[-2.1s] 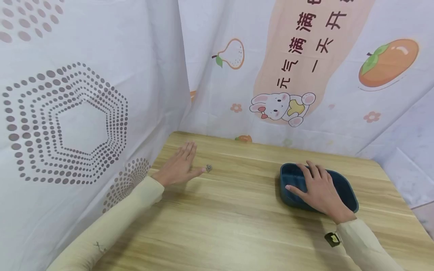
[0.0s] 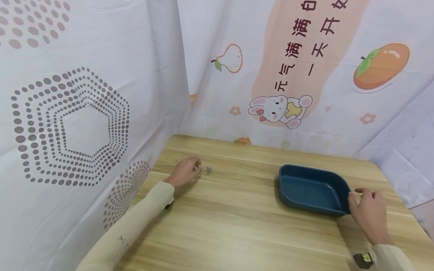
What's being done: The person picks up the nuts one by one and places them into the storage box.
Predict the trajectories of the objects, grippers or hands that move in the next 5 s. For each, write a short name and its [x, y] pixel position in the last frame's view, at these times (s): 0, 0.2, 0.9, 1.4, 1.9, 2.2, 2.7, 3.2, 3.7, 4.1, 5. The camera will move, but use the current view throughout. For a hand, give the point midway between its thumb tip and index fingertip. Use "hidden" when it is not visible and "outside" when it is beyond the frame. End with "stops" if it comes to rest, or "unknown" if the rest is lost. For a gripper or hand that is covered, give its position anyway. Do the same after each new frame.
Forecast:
dark teal plastic storage box: [315, 190] [315, 190] [315, 190] [312, 188] [307, 186] stops
left hand: [200, 168] [200, 169] [200, 168] [202, 170] [204, 173] [205, 174] [206, 175] [206, 175] [205, 175] [205, 175] [201, 175]
right hand: [357, 195] [361, 197] [356, 205] [352, 203] [345, 203] [345, 204] stops

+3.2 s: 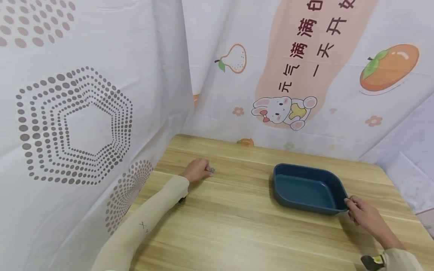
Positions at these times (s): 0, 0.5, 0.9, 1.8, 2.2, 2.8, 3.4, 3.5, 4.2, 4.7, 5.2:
left hand: [208, 176] [207, 175] [207, 175] [204, 175] [204, 176] [203, 176] [200, 174] [201, 173] [208, 171] [212, 169] [215, 169]

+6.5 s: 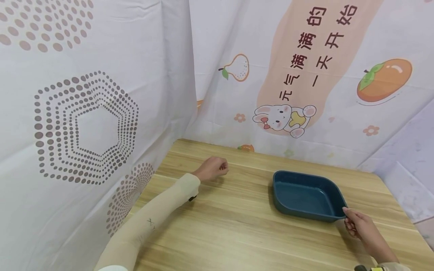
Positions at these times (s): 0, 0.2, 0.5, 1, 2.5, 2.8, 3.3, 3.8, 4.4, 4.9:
small silver metal nut: [227, 169] [229, 170] [232, 169] [238, 170] [249, 174] [252, 175] [256, 177] [262, 179] [268, 183] [272, 185]
left hand: [226, 172] [228, 172] [230, 172] [236, 172] [248, 177] [250, 178] [254, 179] [261, 181] [266, 186] [271, 188]

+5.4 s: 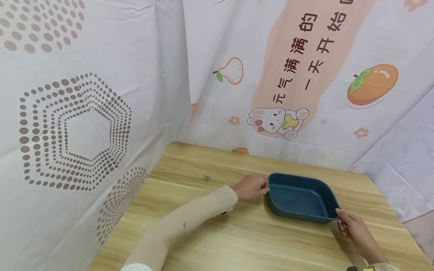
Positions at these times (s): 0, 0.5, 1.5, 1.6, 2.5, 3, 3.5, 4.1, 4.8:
left hand: [268, 193] [273, 195] [262, 190] [259, 189] [226, 178] [210, 176] [203, 180] [203, 183] [206, 184]

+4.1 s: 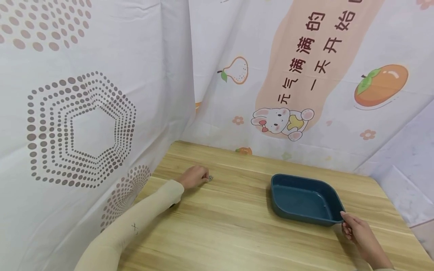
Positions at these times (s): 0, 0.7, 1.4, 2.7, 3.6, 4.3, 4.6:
left hand: [206, 182] [209, 183] [207, 182] [207, 178] [209, 174] [212, 175] [215, 174]

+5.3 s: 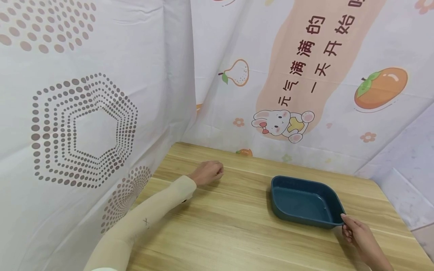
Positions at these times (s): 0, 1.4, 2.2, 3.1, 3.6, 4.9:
small silver metal nut: [222, 173] [235, 173] [242, 174] [250, 177] [255, 178] [269, 184]
left hand: [220, 175] [233, 175] [239, 176] [248, 179] [253, 181] [267, 185]

